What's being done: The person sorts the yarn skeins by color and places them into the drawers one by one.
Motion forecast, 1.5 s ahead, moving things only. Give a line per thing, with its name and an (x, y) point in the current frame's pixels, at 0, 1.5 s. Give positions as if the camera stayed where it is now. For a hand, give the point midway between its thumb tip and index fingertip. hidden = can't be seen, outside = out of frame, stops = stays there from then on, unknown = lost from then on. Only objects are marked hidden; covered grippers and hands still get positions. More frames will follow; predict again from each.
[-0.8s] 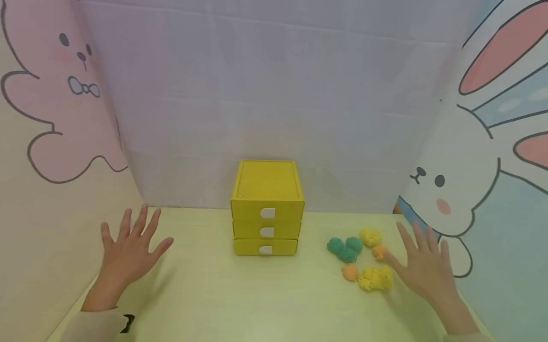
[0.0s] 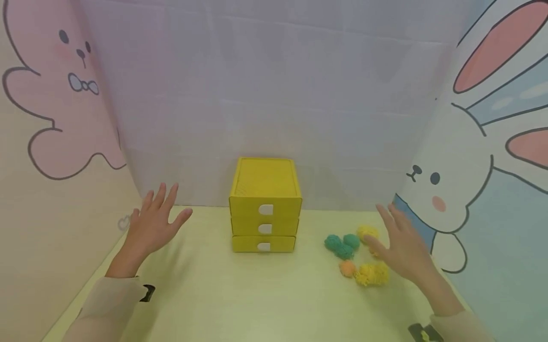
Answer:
left hand: (182, 198) (232, 183)
right hand: (370, 220) (296, 223)

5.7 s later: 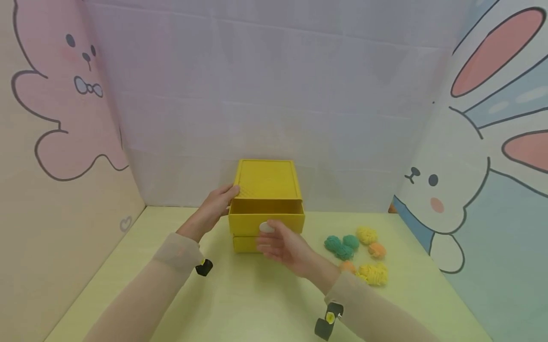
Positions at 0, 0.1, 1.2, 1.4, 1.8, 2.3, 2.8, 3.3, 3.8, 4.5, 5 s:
top yellow drawer: (266, 221) (267, 223) (267, 239) (268, 240) (268, 243) stops
right hand: (262, 227) (262, 229) (263, 249) (263, 251) (263, 256) (261, 258) (264, 264) (289, 279) (327, 259) (338, 246) (334, 251)

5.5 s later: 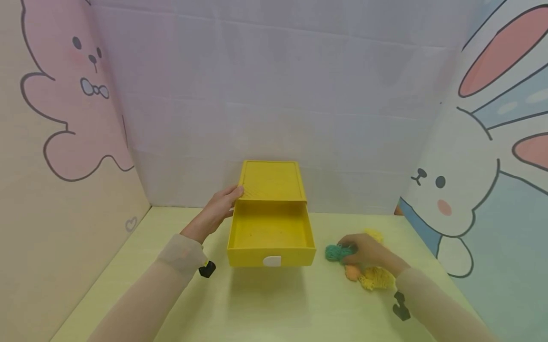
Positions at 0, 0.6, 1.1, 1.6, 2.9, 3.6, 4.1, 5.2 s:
long teal yarn skein: (340, 254) (340, 250) (339, 216) (304, 198) (255, 224) (251, 231) stops
right hand: (339, 254) (340, 248) (341, 217) (308, 199) (257, 224) (250, 233) (259, 224) (345, 215)

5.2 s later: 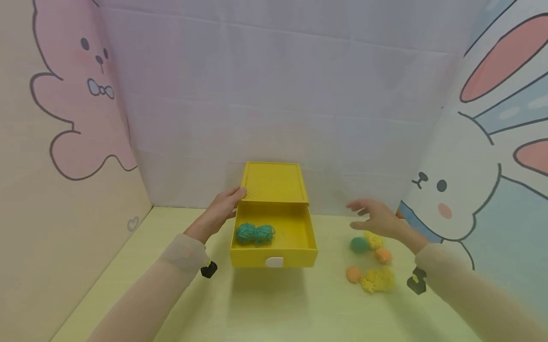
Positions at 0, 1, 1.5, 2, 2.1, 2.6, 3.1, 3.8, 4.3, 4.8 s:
round teal yarn ball: (360, 245) (355, 248) (355, 247) (347, 229) (345, 223) (317, 214) (292, 223) (284, 233) stops
right hand: (347, 217) (349, 249) (349, 247) (341, 229) (338, 224) (312, 214) (288, 225) (278, 236) (276, 236) (299, 216)

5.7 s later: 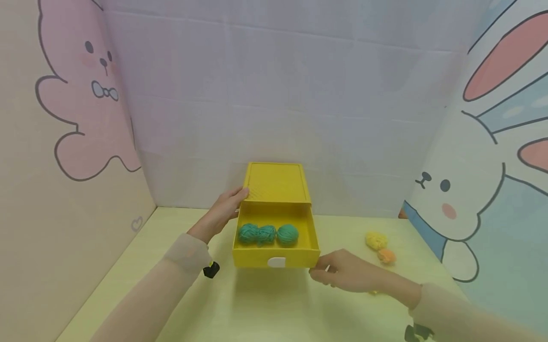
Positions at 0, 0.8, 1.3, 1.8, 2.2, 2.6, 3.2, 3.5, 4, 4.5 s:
top yellow drawer: (277, 250) (277, 250) (274, 248) (275, 238) (275, 232) (276, 226) (275, 219) (275, 216) stops
right hand: (311, 276) (283, 272) (266, 267) (265, 254) (267, 244) (267, 235) (268, 224) (267, 221) (267, 217) (267, 216)

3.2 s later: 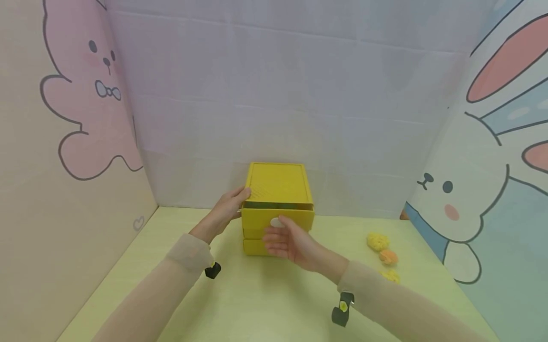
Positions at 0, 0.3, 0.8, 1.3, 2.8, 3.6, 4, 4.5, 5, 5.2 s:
middle yellow drawer: hidden (275, 232) (275, 232) (275, 232) (275, 232) (276, 232) (276, 235) (276, 240) (275, 245) (275, 248)
right hand: (270, 225) (269, 221) (269, 217) (269, 216) (273, 236) (269, 236) (269, 241) (270, 247) (268, 255) (269, 258)

